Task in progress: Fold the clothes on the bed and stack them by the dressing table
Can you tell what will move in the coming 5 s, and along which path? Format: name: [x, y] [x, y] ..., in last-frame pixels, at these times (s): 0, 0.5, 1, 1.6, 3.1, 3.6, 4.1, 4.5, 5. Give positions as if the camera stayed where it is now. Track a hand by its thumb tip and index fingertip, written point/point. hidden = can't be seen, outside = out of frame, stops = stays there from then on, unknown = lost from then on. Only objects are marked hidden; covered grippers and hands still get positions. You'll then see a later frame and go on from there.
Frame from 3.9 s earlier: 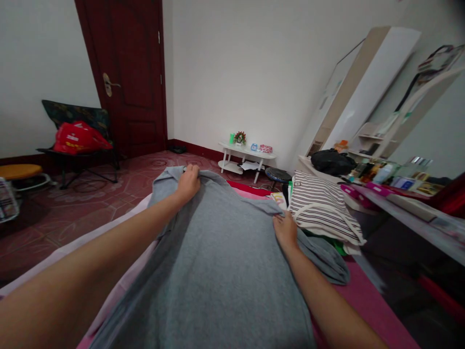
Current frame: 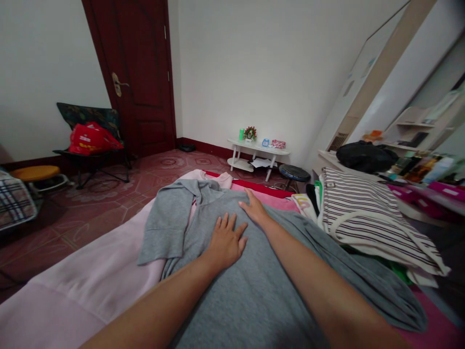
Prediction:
gray long-sleeved shirt: [247, 276] [231, 321] [231, 321] [234, 332] outside outside [281, 310] [278, 297] [256, 278]
left hand: [246, 239]/[247, 224] [247, 240]/[246, 224] [226, 297]/[233, 264] [167, 202]/[159, 204] outside unknown
right hand: [240, 203]/[244, 188] [263, 238]/[265, 224] [255, 266]/[257, 245] [261, 267]/[258, 250] [261, 255]/[270, 237] unknown

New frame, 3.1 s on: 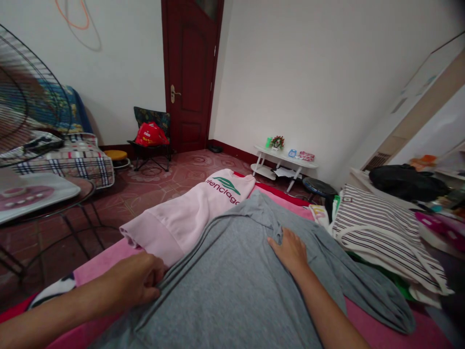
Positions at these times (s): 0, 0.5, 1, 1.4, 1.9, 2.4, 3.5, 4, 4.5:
gray long-sleeved shirt: [251, 281] [271, 280] [281, 269] [280, 263] [267, 246] [262, 251] [276, 281] [283, 284] [283, 284]
left hand: [152, 292]/[153, 288] [200, 309]/[190, 292] [267, 329]/[255, 327] [267, 255]/[266, 241] [247, 229]/[250, 220] [246, 224]/[246, 225] [240, 262]/[243, 241] [228, 284]/[228, 276] [274, 232]/[272, 220]

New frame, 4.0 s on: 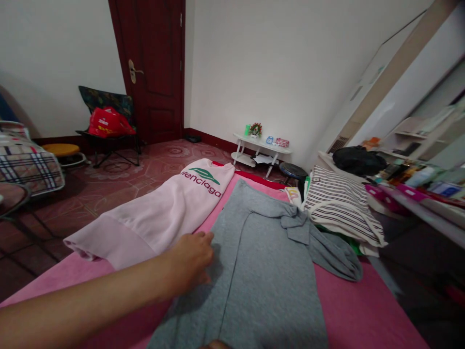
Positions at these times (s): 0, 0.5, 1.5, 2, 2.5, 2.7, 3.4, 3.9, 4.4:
gray long-sleeved shirt: [262, 267] [262, 267] [254, 250] [258, 255] [259, 257] [263, 253] [255, 255] [255, 255] [248, 264]
left hand: [208, 278]/[208, 269] [254, 218]/[251, 206] [247, 201]/[249, 204] [241, 200]/[242, 195] [240, 200]/[242, 195] [241, 204]/[244, 197] [232, 207]/[243, 200] [229, 204]/[239, 195] [233, 201]/[239, 195]

